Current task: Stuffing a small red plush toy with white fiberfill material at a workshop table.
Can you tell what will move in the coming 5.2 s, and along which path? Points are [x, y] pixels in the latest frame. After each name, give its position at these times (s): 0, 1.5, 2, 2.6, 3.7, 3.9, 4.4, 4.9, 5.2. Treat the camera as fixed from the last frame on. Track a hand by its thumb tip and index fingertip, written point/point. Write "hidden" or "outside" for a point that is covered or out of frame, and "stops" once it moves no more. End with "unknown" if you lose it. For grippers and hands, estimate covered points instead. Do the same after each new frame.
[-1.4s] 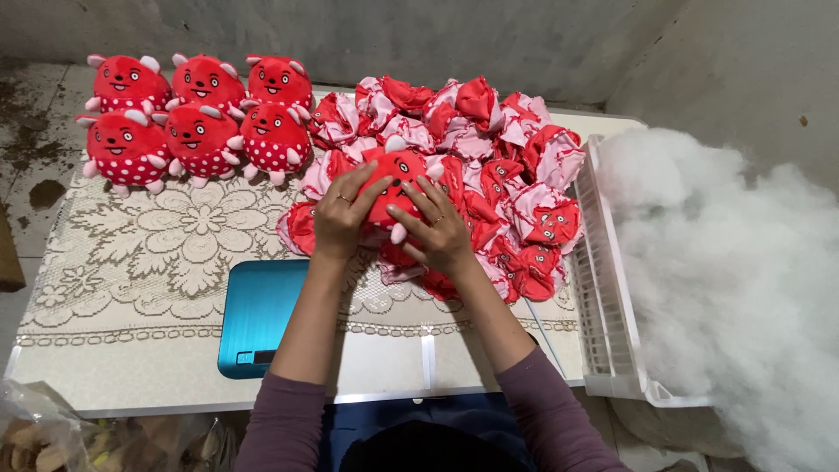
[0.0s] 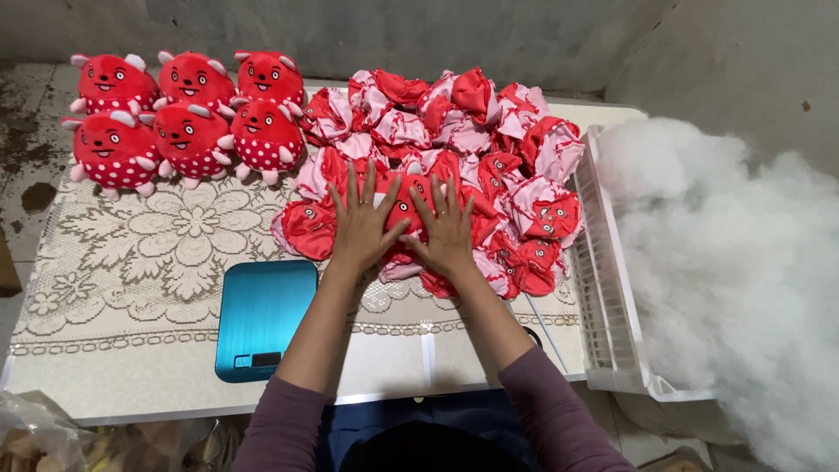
red polka-dot plush toy: [401, 210] [471, 221] stops
clump of white fiberfill: hidden hidden hidden hidden hidden hidden [570, 222] [542, 212] [553, 214]
left hand: [410, 218]/[402, 178] [606, 293]/[677, 227] [610, 231]/[623, 224] [622, 299]/[662, 194] [598, 227]/[617, 216] [600, 249]/[629, 181] [627, 242]/[650, 226] [598, 230]/[601, 237] [575, 215]/[593, 208]
right hand: [396, 239]/[409, 188] [637, 256]/[651, 233] [675, 243]/[687, 209] [662, 250]/[691, 228] [681, 259]/[694, 238] [672, 268]/[693, 245] [664, 266]/[686, 240] [648, 268]/[670, 247] [659, 282]/[683, 261]

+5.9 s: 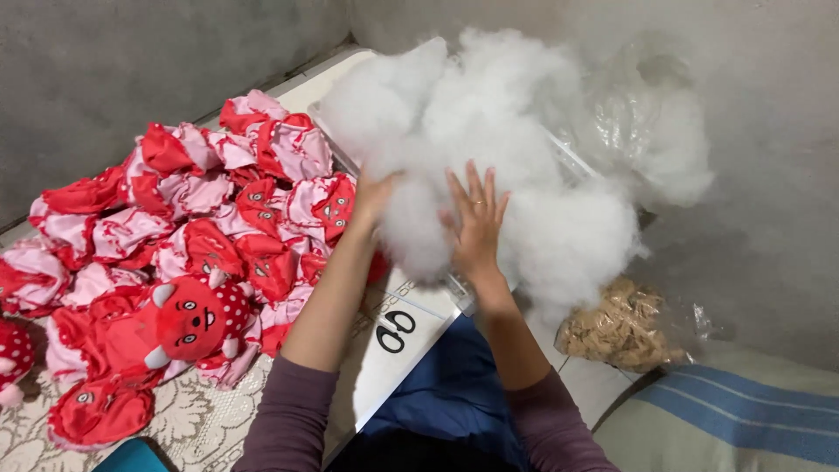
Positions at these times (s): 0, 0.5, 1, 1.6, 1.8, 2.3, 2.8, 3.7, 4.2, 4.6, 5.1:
red polka-dot plush toy: [201, 317] [201, 317] [238, 286] [188, 325] [131, 372] [131, 372] [131, 372] [131, 372] [113, 403] [141, 396] [155, 386]
clump of white fiberfill: [412, 216] [390, 206] [169, 266] [119, 242] [89, 264] [96, 288] outside outside [41, 319] outside outside
left hand: [409, 172]/[390, 151] [376, 170]/[374, 159] [307, 266]/[281, 227] [275, 267]/[250, 238] [269, 269]/[242, 206] [217, 273]/[215, 261] [224, 283]/[198, 232] [139, 292]/[114, 282] [188, 346]/[140, 333] [212, 360]/[172, 331] [239, 361]/[196, 311]
right hand: [438, 208]/[449, 172] [400, 246]/[416, 184] [342, 227]/[322, 198] [290, 242]/[271, 229] [285, 244]/[266, 237] [279, 217]/[257, 213] [224, 261]/[213, 254] [214, 235]/[220, 226] [212, 296]/[176, 288] [201, 255]/[187, 257] [208, 241]/[194, 240]

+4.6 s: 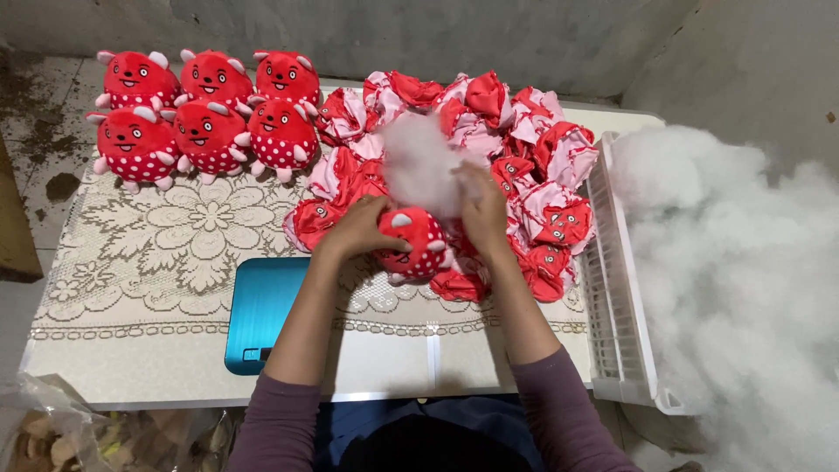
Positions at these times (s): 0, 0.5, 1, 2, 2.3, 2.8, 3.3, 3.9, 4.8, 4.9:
red polka-dot plush toy: [409, 244] [430, 246] [422, 195] [416, 187] [426, 197] [420, 219] [438, 229] [411, 205] [424, 215] [420, 216]
clump of white fiberfill: [422, 163] [411, 143] stops
left hand: [409, 256]/[393, 215] [427, 272]/[424, 215] [425, 211]/[405, 152] [413, 197]/[427, 174] [432, 206]/[451, 190] [436, 266]/[438, 176] [444, 271]/[444, 190] [423, 216]/[417, 175] [445, 232]/[438, 190] [444, 233]/[434, 188]
right hand: [464, 181]/[452, 175] [483, 176]/[476, 168] [420, 238]/[445, 162] [426, 243]/[424, 188] [444, 198]/[444, 187] [438, 239]/[429, 218] [458, 201]/[450, 192] [422, 243]/[422, 203] [449, 206]/[435, 182] [452, 206]/[438, 181]

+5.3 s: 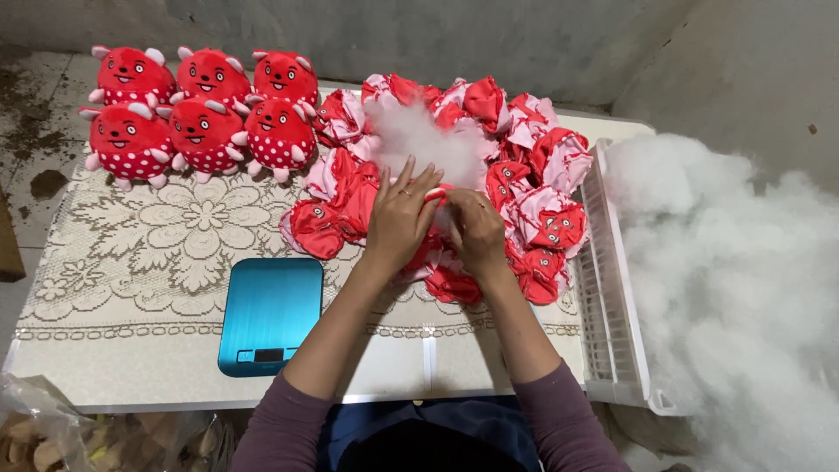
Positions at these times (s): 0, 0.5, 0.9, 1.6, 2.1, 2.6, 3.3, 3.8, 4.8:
red polka-dot plush toy: [426, 223] [425, 208] [426, 216] [440, 228] [426, 200] [410, 196] [414, 207] [407, 202] [406, 205]
left hand: [440, 199]/[442, 174] [439, 206]/[445, 189] [490, 230]/[487, 217] [447, 263]/[468, 232] [410, 193]/[414, 165] [436, 213]/[435, 179] [413, 205]/[414, 175] [440, 238]/[446, 198] [394, 193]/[401, 174]
right hand: [451, 208]/[446, 199] [452, 205]/[442, 182] [447, 191]/[448, 197] [504, 196]/[504, 194] [454, 212]/[450, 206] [438, 186]/[455, 175] [430, 204]/[424, 183] [444, 175]/[434, 143] [422, 208]/[419, 175]

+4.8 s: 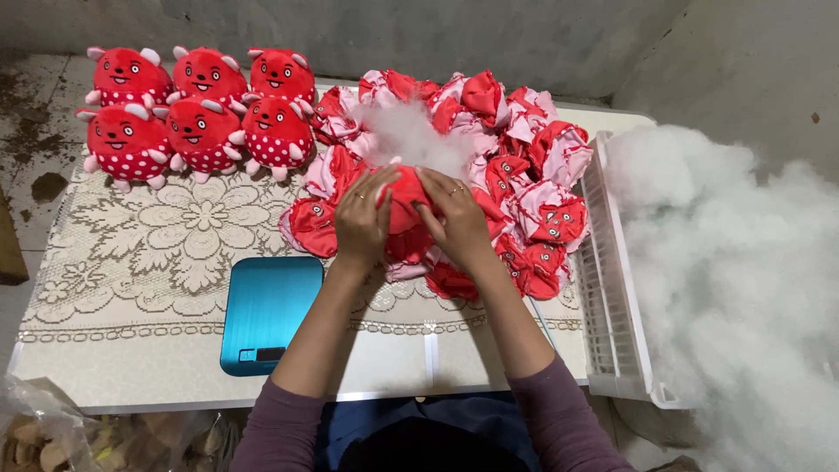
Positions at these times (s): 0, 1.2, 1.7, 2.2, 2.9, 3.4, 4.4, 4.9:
red polka-dot plush toy: [405, 203] [410, 209] [415, 229] [417, 228] [407, 229] [405, 242] [405, 242] [396, 249]
clump of white fiberfill: [414, 138] [414, 138] [414, 138] [414, 138] [414, 138] [401, 145] [396, 164] [396, 161]
left hand: [392, 191]/[399, 172] [404, 191]/[407, 181] [419, 205]/[412, 202] [422, 201]/[415, 205] [409, 192]/[394, 206] [427, 216]/[428, 168] [418, 190]/[412, 176] [412, 223]/[395, 205]
right hand: [421, 206]/[418, 173] [415, 212]/[411, 183] [419, 209]/[407, 196] [415, 211]/[405, 199] [427, 220]/[406, 197] [442, 202]/[437, 181] [507, 169]/[506, 158] [429, 200]/[408, 175]

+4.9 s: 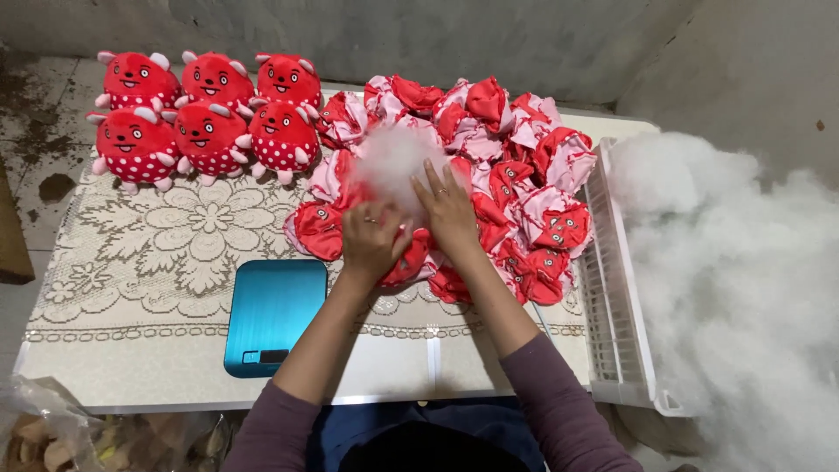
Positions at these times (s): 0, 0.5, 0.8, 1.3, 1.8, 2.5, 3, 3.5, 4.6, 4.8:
red polka-dot plush toy: [399, 252] [399, 255] [398, 255] [411, 233] [415, 216] [427, 224] [425, 220] [429, 210] [419, 221] [416, 221]
clump of white fiberfill: [400, 165] [413, 173] [417, 163] stops
left hand: [415, 226]/[398, 209] [423, 236]/[407, 224] [424, 239]/[421, 231] [406, 197]/[401, 219] [401, 184]/[395, 186] [425, 213]/[424, 202] [410, 200]/[411, 185] [435, 221]/[436, 197] [429, 219]/[432, 197] [409, 207]/[414, 188]
right hand: [432, 204]/[411, 179] [477, 186]/[455, 155] [426, 227]/[415, 201] [469, 192]/[508, 171] [422, 236]/[406, 222] [436, 202]/[435, 200] [430, 218]/[436, 222] [442, 193]/[457, 143] [423, 213]/[425, 185] [424, 222]/[422, 187]

